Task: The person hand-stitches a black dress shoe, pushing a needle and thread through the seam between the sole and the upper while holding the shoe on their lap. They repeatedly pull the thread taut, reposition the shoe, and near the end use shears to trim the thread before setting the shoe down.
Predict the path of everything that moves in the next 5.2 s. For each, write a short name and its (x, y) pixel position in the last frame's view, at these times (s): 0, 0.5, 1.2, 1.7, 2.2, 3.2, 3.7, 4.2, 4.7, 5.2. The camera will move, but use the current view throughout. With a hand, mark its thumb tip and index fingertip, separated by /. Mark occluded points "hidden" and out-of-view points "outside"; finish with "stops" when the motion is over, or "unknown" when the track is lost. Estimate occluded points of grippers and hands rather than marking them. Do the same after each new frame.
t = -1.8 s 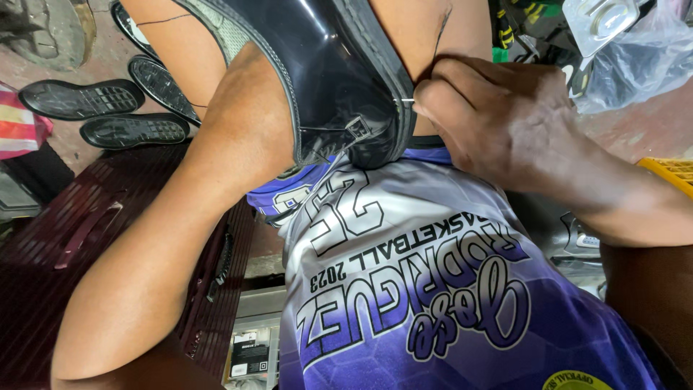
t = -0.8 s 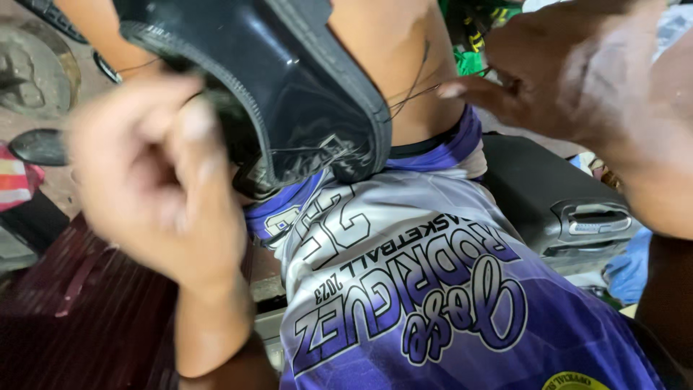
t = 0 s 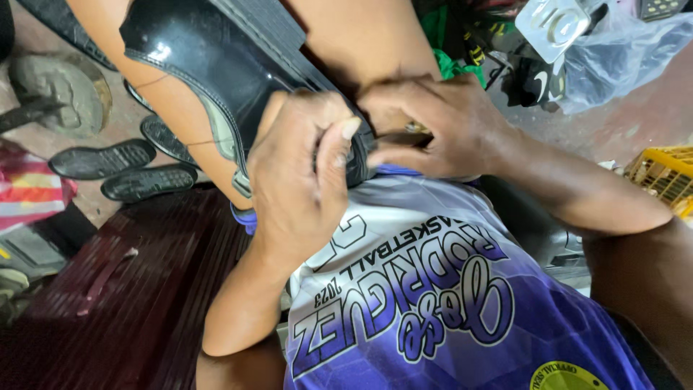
black glossy dress shoe: (238, 65) (244, 81) (228, 80) (242, 68) (265, 82) (266, 82) (274, 73) (276, 76) (283, 59) (296, 52)
stitching awl: (414, 129) (404, 127) (418, 115) (430, 103) (387, 119) (384, 114) (399, 102) (422, 86) (436, 54) (450, 21)
black thread: (363, 117) (363, 126) (353, 75) (357, 76) (355, 65) (340, 101) (366, 97) (365, 103) (139, 56) (134, 51)
left hand: (346, 119)/(344, 120) (376, 148)/(355, 35) (375, 156)/(311, 49) (233, 133)/(238, 100) (191, 129)/(201, 157) (192, 144)/(184, 124) (296, 127)/(281, 106) (267, 144)/(262, 109) (274, 142)/(276, 130) (279, 144)/(280, 121)
right hand: (383, 156)/(386, 105) (380, 139)/(394, 134) (453, 38)/(445, 27) (427, 119)/(411, 74) (340, 146)/(353, 87) (340, 142)/(353, 90) (379, 156)/(375, 71) (382, 97)/(391, 100) (352, 100)/(355, 103) outside/(434, 11)

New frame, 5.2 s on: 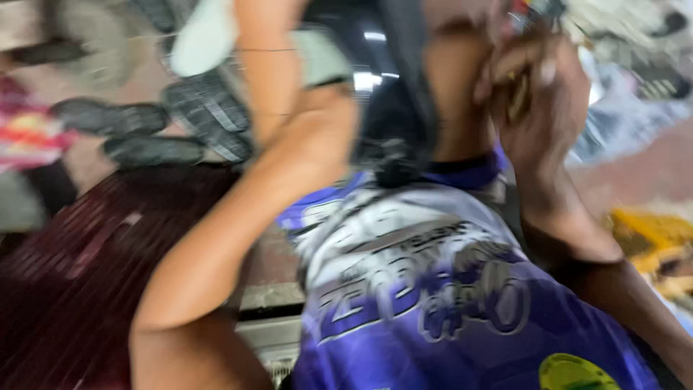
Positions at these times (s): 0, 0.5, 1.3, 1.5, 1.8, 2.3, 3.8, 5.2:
black glossy dress shoe: (379, 78) (353, 99) (356, 103) (353, 101) (354, 102) (355, 102) (378, 96) (351, 100)
stitching awl: (520, 92) (434, 144) (432, 139) (430, 138) (429, 142) (426, 148) (441, 137) (436, 139)
black thread: (265, 50) (448, 125) (452, 119) (452, 119) (452, 119) (452, 119) (281, 68) (447, 118)
left hand: (343, 147)/(348, 129) (355, 138)/(350, 106) (365, 142)/(365, 125) (360, 149)/(362, 125) (358, 145)/(359, 132) (378, 130)/(370, 111) (334, 131)/(343, 134) (354, 152)/(352, 136)
right hand: (545, 73)/(506, 81) (460, 157)/(447, 142) (434, 177)/(444, 136) (451, 162)/(441, 139) (456, 149)/(449, 139) (445, 150)/(449, 150) (449, 142)/(461, 136) (446, 148)/(453, 138)

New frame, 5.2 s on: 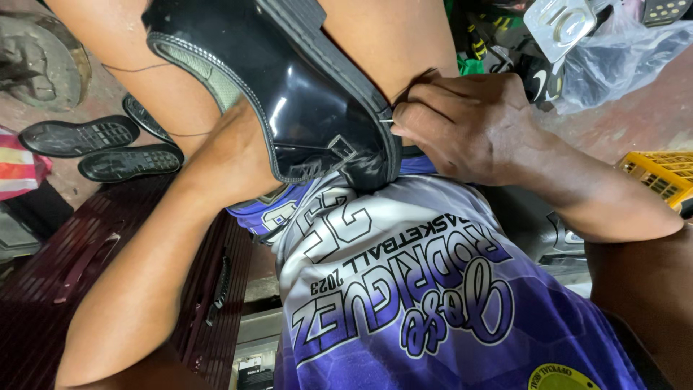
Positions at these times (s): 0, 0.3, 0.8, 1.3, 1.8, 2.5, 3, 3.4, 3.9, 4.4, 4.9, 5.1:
black glossy dress shoe: (290, 85) (291, 88) (291, 87) (290, 83) (271, 93) (293, 79) (300, 74) (301, 74) (298, 79) (295, 80) (292, 80) (296, 88)
stitching awl: (390, 120) (388, 121) (388, 122) (389, 121) (390, 122) (392, 124) (396, 120) (413, 112) (400, 126) (394, 124) (388, 122) (411, 117)
left hand: (306, 147)/(302, 128) (306, 139)/(304, 102) (311, 141)/(305, 101) (304, 135)/(299, 101) (298, 128)/(293, 99) (313, 121)/(313, 93) (320, 115)/(327, 97) (326, 129)/(339, 104) (329, 141)/(327, 106) (323, 133)/(322, 103) (321, 130)/(316, 104) (324, 137)/(315, 106)
right hand: (405, 130)/(410, 117) (397, 125)/(405, 120) (404, 128)/(406, 123) (413, 131)/(410, 125) (429, 150)/(414, 126) (424, 135)/(411, 118) (413, 126)/(425, 106) (413, 126)/(461, 108) (426, 129)/(424, 123) (419, 139)/(439, 131) (406, 131)/(413, 130) (432, 125)/(438, 125)

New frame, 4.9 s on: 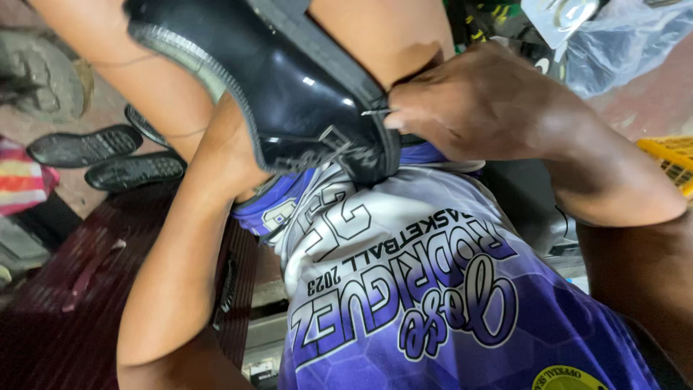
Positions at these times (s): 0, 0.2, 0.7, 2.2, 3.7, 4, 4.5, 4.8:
black glossy dress shoe: (279, 74) (284, 82) (278, 77) (274, 83) (283, 84) (286, 81) (287, 86) (293, 81)
stitching awl: (381, 112) (407, 106) (443, 37) (393, 28) (388, 111) (387, 110) (380, 114) (388, 108)
black thread: (403, 80) (402, 91) (400, 87) (176, 125) (393, 61) (393, 61) (393, 61) (390, 43)
left hand: (313, 125)/(306, 98) (316, 131)/(305, 100) (310, 134)/(302, 103) (317, 134)/(293, 105) (314, 125)/(290, 92) (312, 130)/(287, 82) (317, 141)/(289, 84) (240, 115)/(229, 120)
right hand: (401, 120)/(409, 118) (429, 113)/(436, 114) (418, 101)/(411, 64) (381, 69)/(398, 84) (439, 136)/(402, 110) (409, 132)/(403, 99) (406, 110)/(418, 118) (403, 102)/(423, 107)

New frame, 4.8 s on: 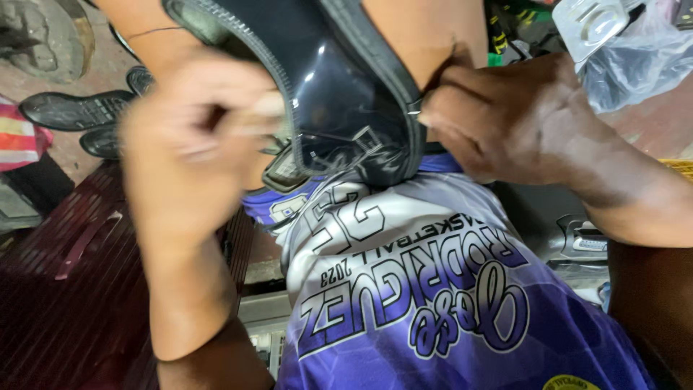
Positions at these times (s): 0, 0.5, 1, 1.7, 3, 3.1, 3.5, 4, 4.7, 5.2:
black glossy dress shoe: (325, 76) (339, 80) (335, 73) (332, 71) (343, 87) (344, 82) (351, 78) (341, 77) (335, 78) (342, 75)
stitching awl: (417, 113) (423, 100) (423, 104) (422, 109) (421, 110) (415, 111) (431, 109) (434, 105) (430, 109) (440, 97)
black thread: (446, 56) (428, 66) (438, 69) (447, 60) (446, 68) (448, 66) (449, 67) (441, 74) (437, 77) (439, 80)
left hand: (267, 105)/(255, 110) (309, 117)/(300, 95) (282, 118)/(292, 97) (329, 124)/(329, 97) (352, 113)/(344, 89) (350, 113)/(344, 88) (371, 104)/(364, 76) (356, 105)/(342, 85) (352, 114)/(342, 83) (350, 111)/(341, 79)
right hand: (433, 108)/(454, 116) (441, 102)/(454, 99) (441, 103)/(452, 100) (432, 112)/(446, 111) (440, 114)/(442, 116) (434, 106)/(442, 107) (426, 120)/(470, 93) (445, 110)/(481, 96) (465, 116)/(467, 123) (445, 115)/(477, 86)

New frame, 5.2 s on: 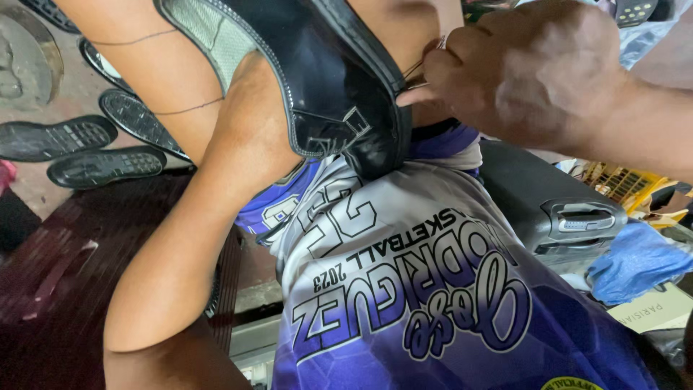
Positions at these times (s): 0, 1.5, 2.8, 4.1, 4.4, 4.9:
black glossy dress shoe: (323, 70) (283, 31) (279, 42) (276, 34) (279, 30) (280, 50)
stitching awl: (418, 86) hidden (465, 80) (449, 85) (450, 73) (453, 54)
black thread: (416, 68) (409, 83) (392, 120) (398, 133) (397, 130) (407, 111)
left hand: (333, 106)/(321, 75) (389, 110)/(389, 99) (399, 129)/(384, 55) (402, 137)/(381, 63) (406, 135)/(394, 49) (408, 133)/(407, 62)
right hand: (425, 102)/(451, 72) (408, 81)/(421, 77) (399, 88)/(394, 77) (389, 110)/(382, 94) (384, 101)/(405, 79) (421, 72)/(416, 56)

